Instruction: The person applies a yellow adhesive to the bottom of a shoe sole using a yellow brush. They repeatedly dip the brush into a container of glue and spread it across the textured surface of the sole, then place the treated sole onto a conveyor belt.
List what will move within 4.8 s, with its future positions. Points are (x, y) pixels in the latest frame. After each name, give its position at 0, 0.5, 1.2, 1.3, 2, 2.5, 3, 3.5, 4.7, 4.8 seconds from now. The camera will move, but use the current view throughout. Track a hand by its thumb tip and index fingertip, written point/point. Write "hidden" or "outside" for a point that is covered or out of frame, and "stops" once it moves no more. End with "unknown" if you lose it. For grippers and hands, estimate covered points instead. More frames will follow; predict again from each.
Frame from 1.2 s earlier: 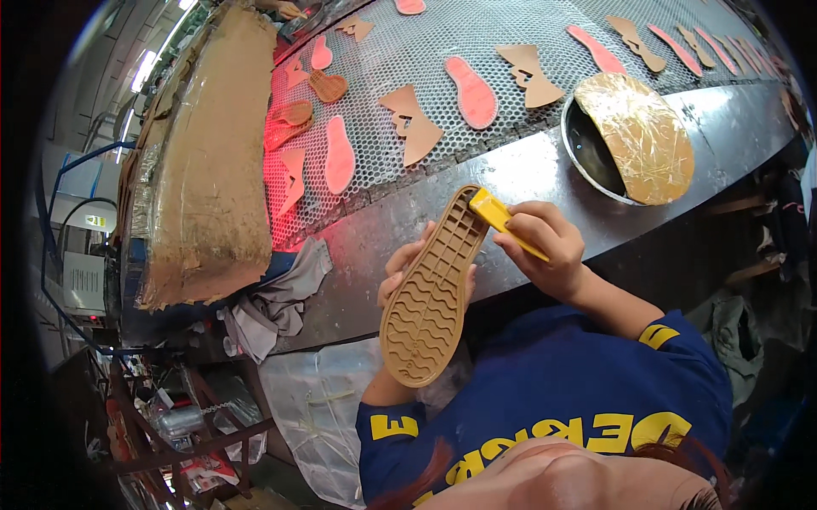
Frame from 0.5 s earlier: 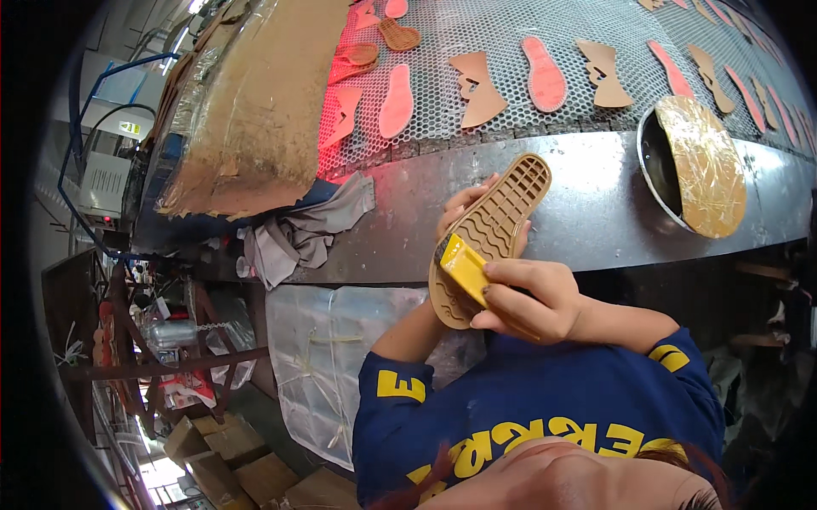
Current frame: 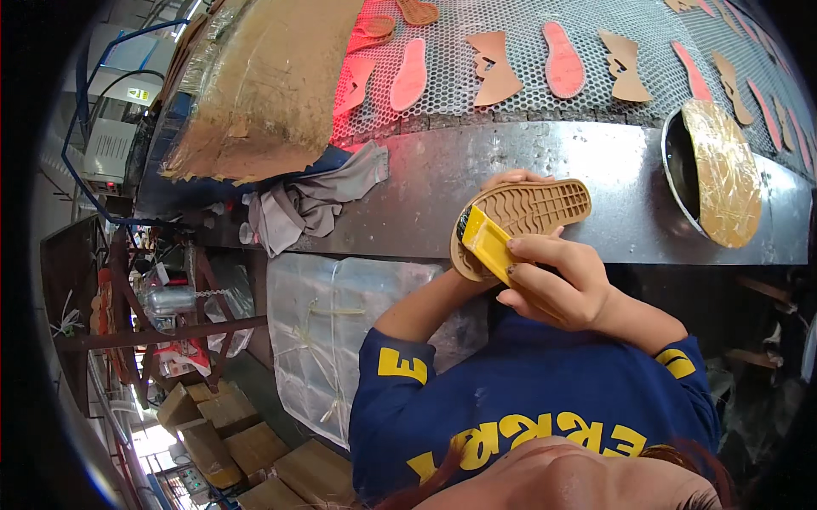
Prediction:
tan rubber shoe sole: (521, 218) (534, 224) (532, 195) (529, 197) (538, 196) (529, 178) outside outside stops
yellow glue brush: (498, 252) (518, 264) (582, 202) (574, 220) (556, 233) (644, 180) (686, 186) (775, 197) (768, 186) (768, 186)
left hand: (555, 237)/(527, 173) (533, 202)/(548, 181) (507, 162)/(579, 171) (510, 158)/(578, 168) (515, 163)/(568, 169) (525, 162)/(566, 175) outside (498, 196)/(489, 161) (516, 238)/(525, 214) (521, 244)/(531, 211)
right hand: (504, 291)/(521, 271) (543, 293)/(553, 273) (596, 203)/(593, 191) (587, 225)/(582, 216) (567, 240)/(554, 225) (656, 197)/(663, 180) (696, 196)/(700, 183) (786, 200)/(790, 196) (770, 224)/(776, 223) (775, 230)/(777, 229)

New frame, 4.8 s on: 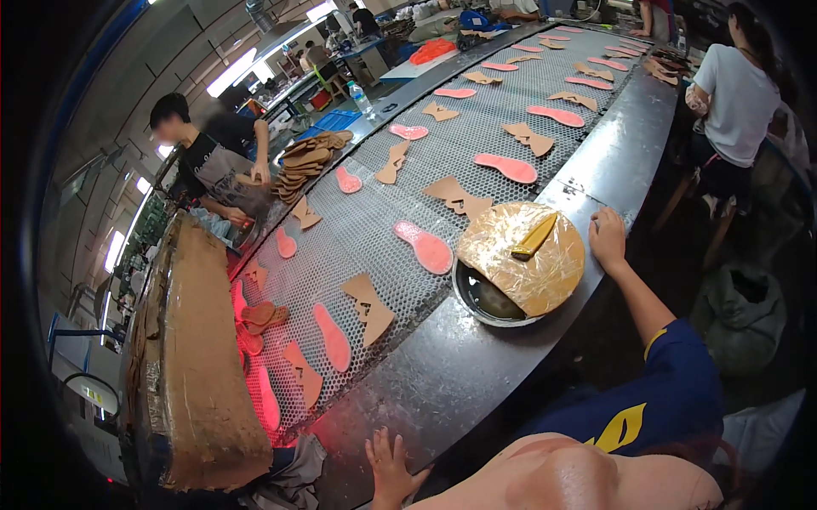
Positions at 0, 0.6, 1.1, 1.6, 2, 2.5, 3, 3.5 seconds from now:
left hand: (416, 457)/(399, 436) (433, 469)/(399, 435) (443, 477)/(422, 445) (475, 432)/(482, 417) (500, 430)/(506, 430) (479, 468)/(480, 458) (538, 412)/(531, 412) (633, 337)/(626, 342)
right hand: (594, 223)/(596, 218) (601, 177)/(619, 118) (529, 120)/(524, 82) (683, 249)/(695, 232) (596, 365)/(589, 365) (614, 350)/(618, 344) (681, 316)/(675, 316) (709, 334)/(702, 336)

